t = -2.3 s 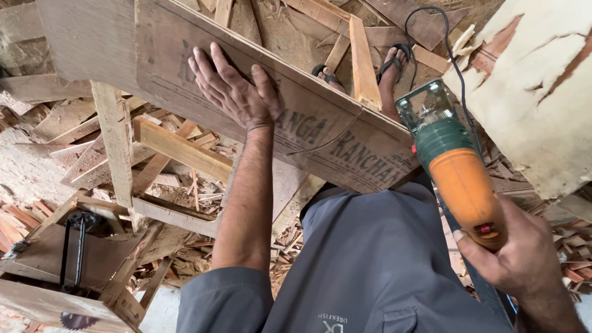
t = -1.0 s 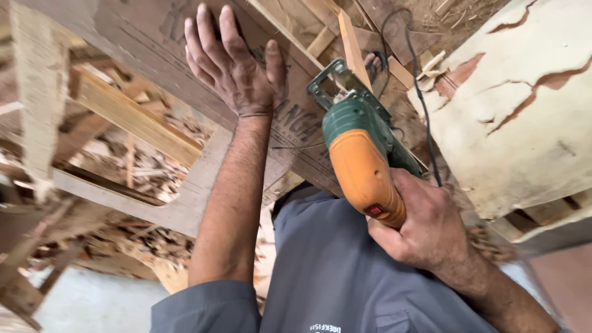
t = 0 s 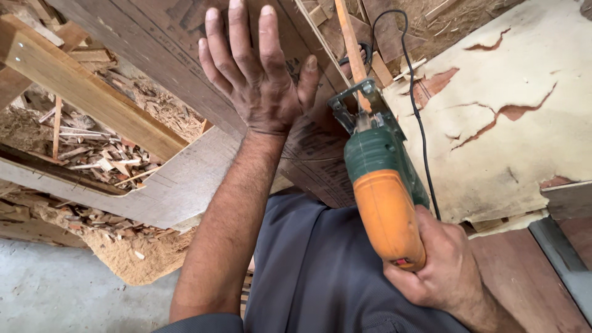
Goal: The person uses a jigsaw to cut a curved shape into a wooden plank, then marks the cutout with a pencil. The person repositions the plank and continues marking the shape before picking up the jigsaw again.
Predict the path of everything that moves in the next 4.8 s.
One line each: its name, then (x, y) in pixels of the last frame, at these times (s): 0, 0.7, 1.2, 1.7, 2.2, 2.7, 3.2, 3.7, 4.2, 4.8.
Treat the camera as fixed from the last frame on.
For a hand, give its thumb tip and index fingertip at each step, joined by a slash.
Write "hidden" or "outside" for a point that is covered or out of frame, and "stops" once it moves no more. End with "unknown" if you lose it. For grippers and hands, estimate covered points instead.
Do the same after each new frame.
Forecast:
orange and green jigsaw: (379, 176) (378, 147) (494, 198) (453, 219) (463, 229) (427, 250) (359, 259) (215, 224) (183, 184) (180, 209)
printed plywood plank with rounded corners: (259, 79) (267, 84) (277, 101) (285, 94) (287, 109) (297, 128) stops
left hand: (307, 52)/(266, 13) (305, 55)/(275, 11) (303, 39)/outside (289, 34)/outside (303, 72)/(265, 32) (351, 320)/(355, 287) (350, 319)/(357, 296) (223, 228)/(196, 200) (186, 184)/(165, 150) (196, 174)/(152, 140)
right hand: (389, 256)/(400, 222) (393, 237)/(402, 208) (484, 252)/(489, 236) (453, 262)/(455, 246) (450, 273)/(458, 264) (428, 313)/(428, 288) (374, 288)/(379, 254) (300, 235)/(305, 213) (342, 215)/(349, 201) (365, 199)/(364, 195)

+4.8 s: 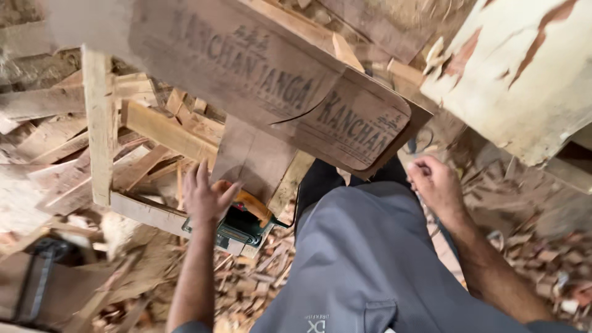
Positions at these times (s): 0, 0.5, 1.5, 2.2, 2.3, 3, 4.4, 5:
orange and green jigsaw: (237, 218) (254, 217) stops
left hand: (241, 181)/(203, 155) (319, 130)/(289, 69) (314, 131)/(288, 77) (314, 133)/(287, 78) (314, 132)/(287, 78) (315, 131)/(288, 77) (319, 130)/(291, 75) (325, 128)/(293, 72)
right hand: (408, 164)/(410, 165) (377, 159)/(381, 172) (375, 157)/(379, 173) (376, 159)/(386, 170) (376, 159)/(386, 172) (378, 152)/(383, 170) (381, 152)/(399, 159) (385, 135)/(400, 106)

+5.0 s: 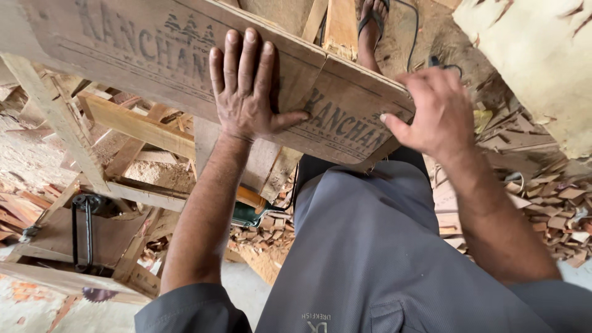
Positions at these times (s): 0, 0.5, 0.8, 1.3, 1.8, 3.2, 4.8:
printed plywood plank with rounded corners: (236, 74) (237, 72) (238, 62) (245, 55) (257, 46) (284, 40) (240, 65)
left hand: (310, 114)/(264, 43) (313, 111)/(264, 42) (314, 105)/(269, 38) (316, 98)/(242, 27) (318, 82)/(260, 18) (372, 59)/(282, 24) (343, 79)/(268, 50)
right hand: (385, 115)/(406, 78) (385, 106)/(402, 78) (387, 101)/(404, 72) (389, 91)/(404, 60) (399, 70)/(416, 40) (417, 64)/(430, 42) unknown

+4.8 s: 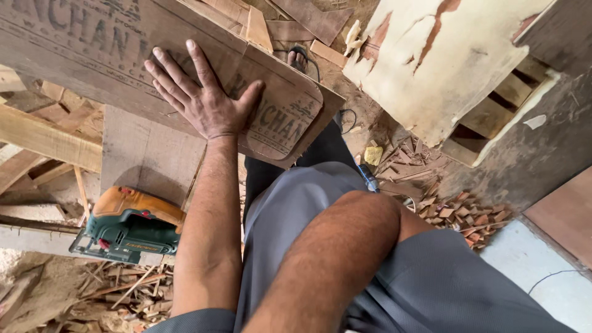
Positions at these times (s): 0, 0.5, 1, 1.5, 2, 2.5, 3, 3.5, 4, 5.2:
orange pencil: hidden outside (331, 262) (372, 170) (332, 82) (328, 81) (348, 98) (336, 91) (338, 97) (330, 93)
printed plywood plank with rounded corners: (157, 56) (165, 64) (167, 65) (153, 62) (164, 63) (160, 66) (164, 67) stops

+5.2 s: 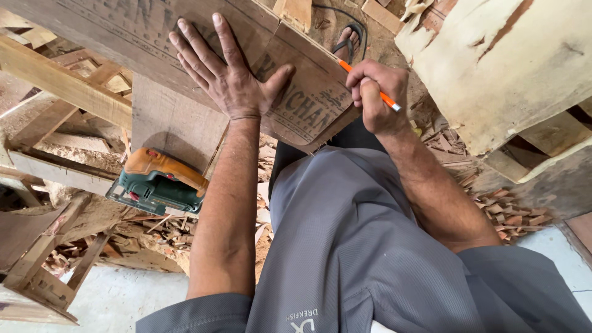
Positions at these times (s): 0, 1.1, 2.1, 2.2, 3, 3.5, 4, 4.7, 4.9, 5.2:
orange pencil: (368, 85) (373, 82) (378, 101) (376, 107) (337, 142) (343, 137) (313, 167) (350, 133) (379, 124) (362, 126)
printed plywood plank with rounded corners: (192, 33) (199, 34) (195, 44) (199, 45) (190, 46) (182, 36) (189, 48) stops
left hand: (293, 65)/(217, 25) (293, 66)/(220, 24) (285, 66)/(216, 25) (285, 64)/(214, 26) (271, 57)/(205, 25) (262, 52)/(195, 20) (260, 52)/(198, 26) (260, 49)/(197, 23) (264, 51)/(199, 25) (269, 51)/(200, 10)
right hand: (369, 79)/(351, 86) (373, 77)/(357, 89) (379, 96)/(362, 101) (378, 102)/(361, 107) (340, 137)/(326, 140) (347, 132)/(332, 133) (315, 164)/(305, 167) (350, 130)/(338, 136) (370, 106)/(352, 112) (365, 121)/(349, 127)

